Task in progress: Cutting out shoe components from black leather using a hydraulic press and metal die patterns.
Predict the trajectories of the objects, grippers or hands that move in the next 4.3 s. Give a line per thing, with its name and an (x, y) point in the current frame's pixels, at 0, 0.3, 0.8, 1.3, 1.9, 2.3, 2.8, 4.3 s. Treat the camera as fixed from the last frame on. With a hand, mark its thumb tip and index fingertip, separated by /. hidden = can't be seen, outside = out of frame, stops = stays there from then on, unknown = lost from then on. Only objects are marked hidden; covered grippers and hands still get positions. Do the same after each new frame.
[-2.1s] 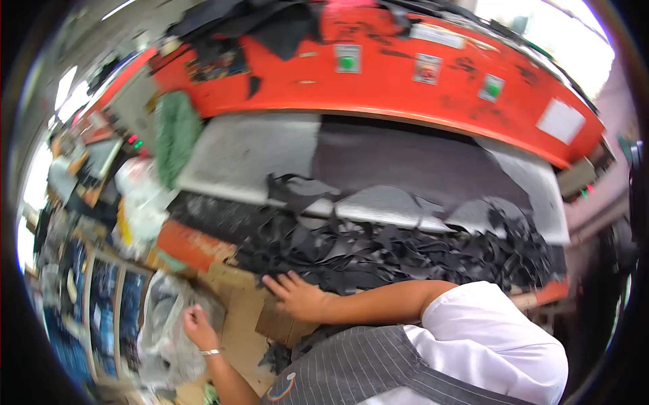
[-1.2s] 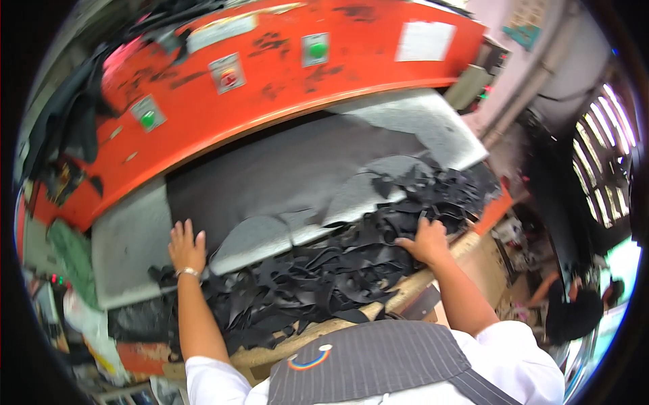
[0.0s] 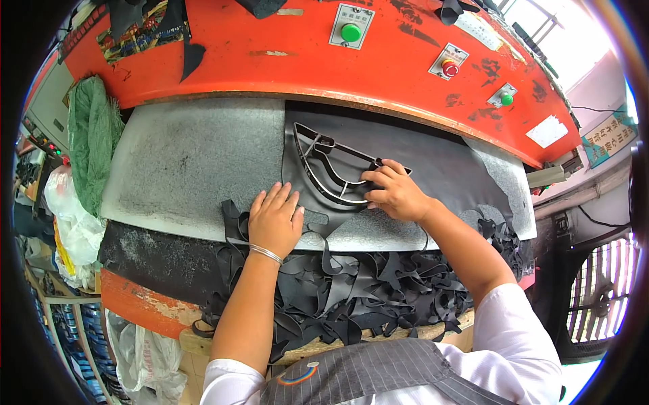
large crescent-shaped metal cutting die: (340, 168) (340, 170) (343, 178) (343, 178) (390, 238) hidden hidden (422, 169)
sliding press table with grey cutting board: (324, 208) (324, 208) (324, 208) (324, 208) (324, 208) (324, 208) (387, 227) (395, 216)
left hand: (299, 210)/(294, 194) (288, 167)/(284, 140) (280, 157)/(272, 126) (274, 157)/(270, 124) (355, 179)/(342, 171) (374, 285)/(347, 292) (367, 330)/(363, 325) (350, 194)/(343, 172)
right hand: (372, 207)/(370, 200) (371, 205)/(379, 175) (363, 208)/(378, 192) (359, 209)/(373, 189) (565, 203)/(561, 188) (513, 231)/(546, 213) (401, 329)/(399, 321) (449, 165)/(449, 162)

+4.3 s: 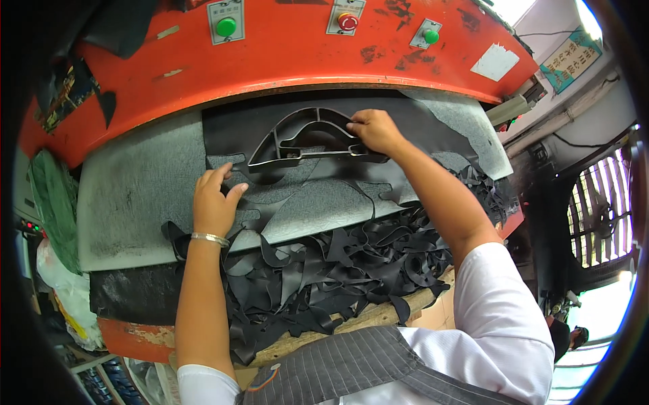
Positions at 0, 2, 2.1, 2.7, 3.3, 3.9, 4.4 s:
large crescent-shaped metal cutting die: (312, 140) hidden hidden hidden (327, 212) (320, 197) (453, 226)
sliding press table with grey cutting board: (299, 202) (299, 202) (299, 202) (326, 186) (337, 223) stops
left hand: (243, 188)/(231, 168) (234, 175)/(219, 199) (239, 193)/(223, 221) (323, 311)/(316, 308) (254, 246)/(250, 224) (235, 210)/(244, 191) (228, 210)/(230, 197)
right hand: (348, 127)/(350, 124) (509, 91)/(524, 91) (500, 95)/(519, 94) (347, 309)/(343, 300) (300, 264)/(306, 241) (297, 180)/(307, 170) (450, 239)/(448, 230)

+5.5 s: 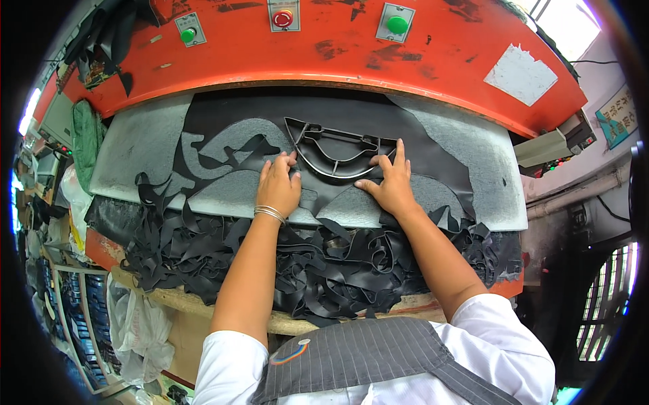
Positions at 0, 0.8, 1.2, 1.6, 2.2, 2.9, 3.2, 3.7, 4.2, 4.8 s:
large crescent-shaped metal cutting die: (338, 151) (325, 151) (319, 159) (313, 168) (305, 182) (355, 178) (408, 224) (474, 268) (507, 292) (308, 325)
black leather sheet: (324, 127) (324, 127) (324, 127) (324, 127) (324, 127) (324, 127) (324, 127) (292, 211) (320, 210) (342, 200)
sliding press table with grey cutting board: (304, 187) (304, 187) (304, 187) (277, 221) (271, 241) (319, 256) stops
left hand: (296, 174)/(291, 164) (263, 156)/(260, 153) (175, 95)/(170, 108) (246, 296)/(241, 295) (240, 324)/(233, 326) (264, 277)/(261, 256) (261, 274)/(260, 257) (379, 265)/(386, 251) (427, 265)/(421, 257) (351, 303)/(342, 284)
right hand: (358, 186)/(372, 159) (356, 175)/(376, 138) (385, 92)/(396, 95) (371, 325)/(382, 300) (378, 293)/(377, 283) (374, 124)/(371, 115) (452, 199)/(457, 199) (499, 270)/(498, 275) (525, 300)/(522, 302) (357, 317)/(356, 314)

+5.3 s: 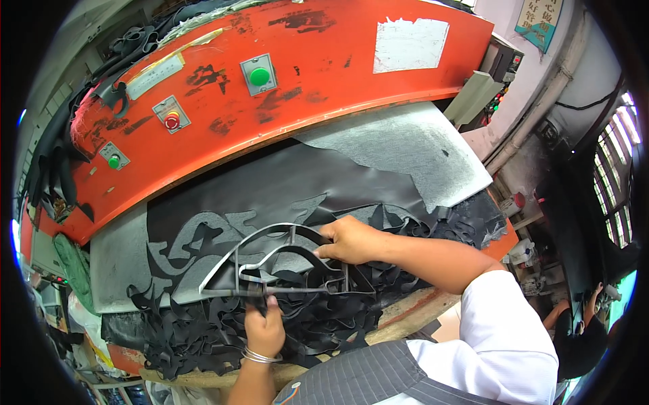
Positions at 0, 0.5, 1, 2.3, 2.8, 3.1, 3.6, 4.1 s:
large crescent-shaped metal cutting die: (284, 263) (321, 179) (308, 196) (313, 187) hidden hidden hidden (319, 213)
bunch of cut black leather pieces: (258, 302) hidden hidden hidden (266, 329) (266, 329) (259, 325) (266, 340)
sliding press table with grey cutting board: (294, 228) (294, 228) (294, 228) (294, 228) (294, 228) (294, 228) (252, 255) (291, 297)
left hand: (268, 300)/(265, 295) (220, 334)/(200, 315) (262, 232)/(256, 224) (257, 227)/(252, 222) (83, 287)/(97, 290) (215, 334)/(208, 334) (235, 322)/(223, 313) (248, 327)/(240, 324)
right hand: (312, 259)/(324, 252) (342, 174)/(352, 167) (344, 193)/(345, 167) (360, 204)/(353, 166) (299, 152)/(320, 126) (378, 311)/(385, 288) (385, 317)/(384, 301) (365, 246)/(366, 207)

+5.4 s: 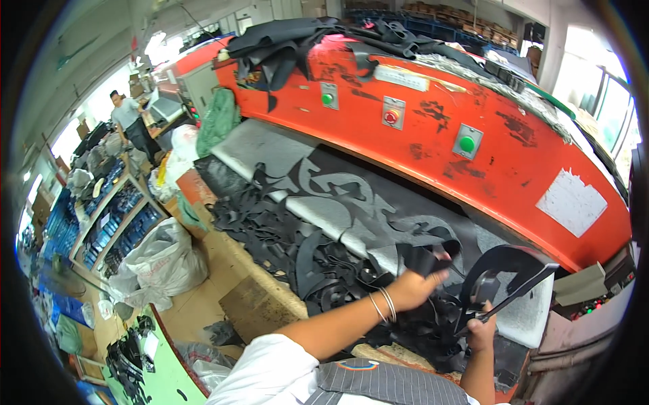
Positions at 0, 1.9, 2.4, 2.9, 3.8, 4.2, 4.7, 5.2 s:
large crescent-shaped metal cutting die: (502, 283) outside hidden hidden (382, 318) (380, 318) (395, 316) (395, 316)
small curved metal cutting die: hidden hidden hidden hidden hidden hidden (318, 244) (308, 231)
black leather sheet: (375, 202) (375, 202) (375, 202) (375, 202) (375, 202) (375, 202) (373, 220) (378, 224)
bunch of cut black leather pieces: (426, 258) (206, 358) outside outside hidden hidden hidden hidden
left hand: (444, 273)/(442, 258) (208, 355)/(210, 353) (123, 397)/(135, 399) (111, 398)/(111, 395) (330, 256)/(331, 253) (332, 266)/(327, 261) (312, 252)/(311, 251) (292, 237)/(293, 239)

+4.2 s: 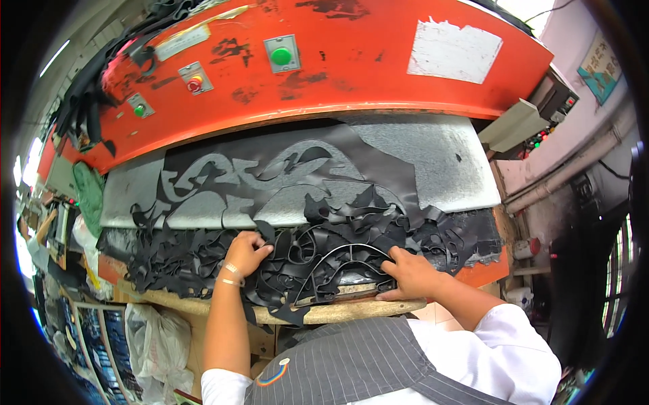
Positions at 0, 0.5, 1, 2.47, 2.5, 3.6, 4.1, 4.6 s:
large crescent-shaped metal cutting die: (348, 275) (361, 266) stops
small curved metal cutting die: hidden (233, 247) (217, 241) (399, 191) (398, 190) hidden (403, 173) (428, 182)
black leather sheet: (279, 162) (275, 167) (285, 166) (301, 180) stops
sliding press table with grey cutting board: (299, 197) (299, 197) (299, 197) (299, 197) (299, 197) (291, 201) (307, 212) (315, 229)
left hand: (268, 250)/(260, 247) (240, 252)/(238, 252) (214, 251)/(216, 251) (380, 194)/(380, 185) (381, 193)/(380, 184) (234, 286)/(232, 284) (265, 310)/(259, 314) (264, 337)/(270, 334)
right hand: (381, 300)/(388, 270) (411, 178)/(429, 171) (398, 171)/(414, 168) (400, 210)/(410, 192) (400, 210)/(410, 191) (350, 286)/(375, 270) (378, 272)/(390, 259) (422, 191)/(424, 190)

